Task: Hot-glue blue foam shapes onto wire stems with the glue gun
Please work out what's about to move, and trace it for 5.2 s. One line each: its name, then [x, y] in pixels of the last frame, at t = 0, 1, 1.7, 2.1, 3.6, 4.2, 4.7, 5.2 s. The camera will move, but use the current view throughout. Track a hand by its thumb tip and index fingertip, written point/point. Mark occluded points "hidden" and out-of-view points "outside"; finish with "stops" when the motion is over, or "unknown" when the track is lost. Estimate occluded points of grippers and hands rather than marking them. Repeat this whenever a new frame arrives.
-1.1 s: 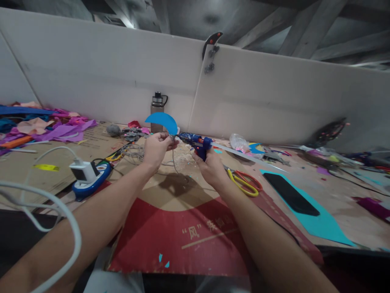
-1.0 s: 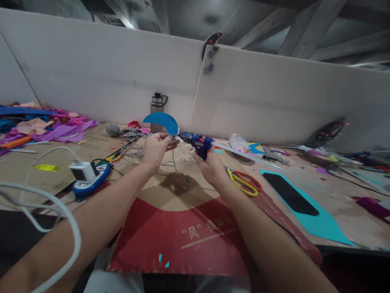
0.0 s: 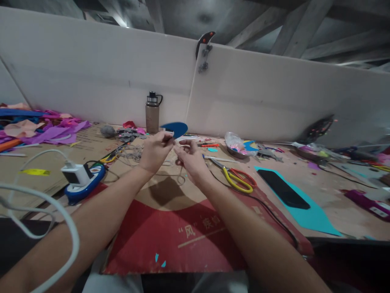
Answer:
blue foam crescent on wire stem: [178, 128] [175, 125] [177, 125] [178, 124] [194, 132] [193, 133] [179, 124] [179, 124]
dark blue hot glue gun: [188, 151] [188, 151] [188, 151] [188, 151] [188, 151] [188, 151] [191, 156] [196, 155]
left hand: [173, 142]/[174, 138] [181, 144]/[178, 142] [181, 142]/[181, 144] [181, 142]/[180, 144] [187, 147]/[188, 152] [182, 144]/[180, 145] [169, 136]/[167, 137] [168, 135]/[166, 136]
right hand: [175, 146]/[181, 143] [187, 142]/[186, 147] [186, 145]/[184, 145] [185, 144]/[185, 146] [187, 146]/[184, 146] [189, 146]/[187, 149] [191, 151]/[190, 159] [199, 162]/[199, 160]

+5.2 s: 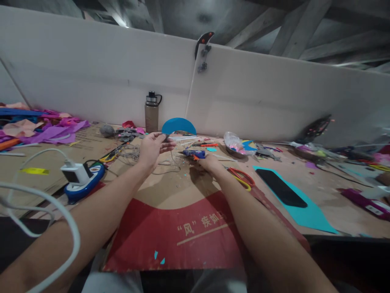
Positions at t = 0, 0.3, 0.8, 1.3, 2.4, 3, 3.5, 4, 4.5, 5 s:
dark blue hot glue gun: [195, 155] [215, 134] [194, 136] [192, 140] stops
right hand: [198, 161]/[198, 160] [207, 147]/[211, 140] [191, 149]/[191, 142] stops

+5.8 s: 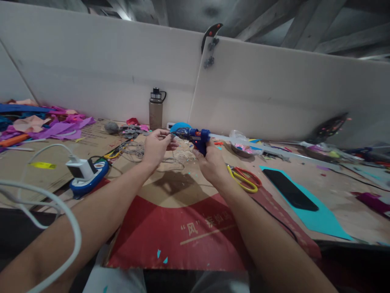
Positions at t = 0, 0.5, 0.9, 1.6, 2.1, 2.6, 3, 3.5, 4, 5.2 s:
blue foam crescent on wire stem: [180, 125] [177, 123] [175, 122] [186, 125] [191, 131] [196, 130] [199, 129] [199, 131] [188, 125] [184, 126]
dark blue hot glue gun: [197, 137] [201, 135] [203, 137] [195, 154] stops
left hand: [174, 134]/[171, 135] [171, 132]/[167, 133] [168, 130]/[165, 131] [173, 133]/[172, 134] [179, 136]/[178, 137] [182, 138]/[179, 138] [181, 138]/[181, 138] [186, 144]/[188, 143] [193, 145]/[193, 148] [192, 145]/[189, 145]
right hand: [195, 150]/[196, 137] [199, 148]/[199, 138] [197, 148]/[198, 142] [194, 150]/[200, 154] [182, 141]/[184, 143] [189, 140]/[187, 143] [190, 139]/[189, 142] [190, 142]/[190, 142] [191, 142]/[192, 144] [194, 144]/[194, 145]

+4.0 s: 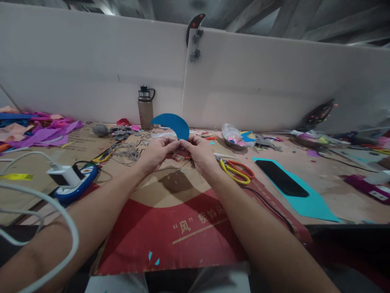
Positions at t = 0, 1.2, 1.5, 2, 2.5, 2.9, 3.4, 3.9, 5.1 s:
blue foam crescent on wire stem: [175, 122] [171, 123] [169, 124] [159, 123] [158, 118] [150, 119] [152, 118] [154, 118] [148, 115]
dark blue hot glue gun: [182, 150] [182, 150] [182, 150] [182, 150] [190, 148] [197, 128] [186, 131] stops
left hand: [181, 142]/[182, 146] [180, 143]/[178, 143] [178, 144]/[178, 145] [168, 138]/[170, 139] [168, 136]/[167, 138] [162, 135]/[161, 137] [162, 135]/[162, 138] [164, 135]/[162, 138] [161, 131]/[162, 135]
right hand: [178, 140]/[181, 141] [183, 142]/[183, 143] [183, 141]/[182, 141] [179, 150]/[177, 155] [192, 155]/[192, 151] [195, 137]/[197, 136] [186, 144]/[186, 138] [186, 146]/[184, 135] [186, 144]/[186, 132]

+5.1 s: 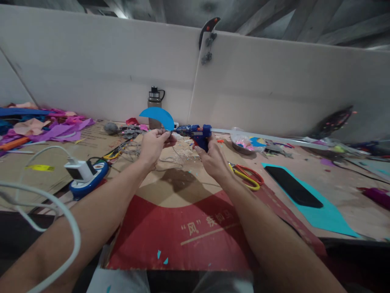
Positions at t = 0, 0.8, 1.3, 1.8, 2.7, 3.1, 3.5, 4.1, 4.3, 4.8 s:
blue foam crescent on wire stem: [160, 115] [158, 115] [158, 114] [166, 114] [176, 119] [176, 120] [180, 125] [176, 124] [176, 123] [187, 136]
dark blue hot glue gun: [199, 133] [201, 132] [199, 133] [198, 148] [193, 151] stops
left hand: [172, 131]/[172, 135] [169, 130]/[170, 133] [171, 130]/[172, 134] [177, 133]/[175, 134] [185, 138]/[182, 140] [187, 139]/[184, 141] [191, 141]/[186, 144] [188, 146]/[179, 143] [188, 145]/[181, 145] [190, 143]/[187, 140]
right hand: [196, 145]/[196, 133] [197, 144]/[197, 134] [196, 145]/[197, 132] [195, 153]/[202, 153] [192, 137]/[192, 141] [193, 138]/[194, 142] [191, 140]/[193, 145] [191, 140]/[192, 144] stops

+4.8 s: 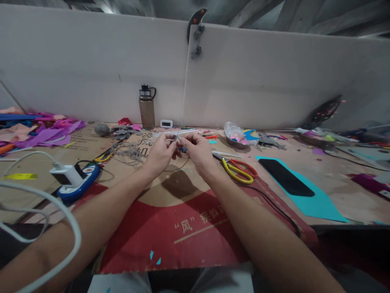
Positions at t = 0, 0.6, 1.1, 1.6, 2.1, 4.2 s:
blue foam crescent on wire stem: [177, 134] [188, 127] [189, 124] [192, 123] [179, 125] [151, 117]
left hand: [181, 141]/[178, 139] [180, 143]/[179, 141] [181, 142]/[179, 140] [179, 137]/[177, 141] [179, 141]/[178, 144] [163, 131]/[161, 132]
right hand: [181, 138]/[181, 141] [183, 137]/[184, 140] [184, 136]/[184, 141] [183, 136]/[183, 138] [181, 138]/[182, 142] [193, 157]/[195, 155]

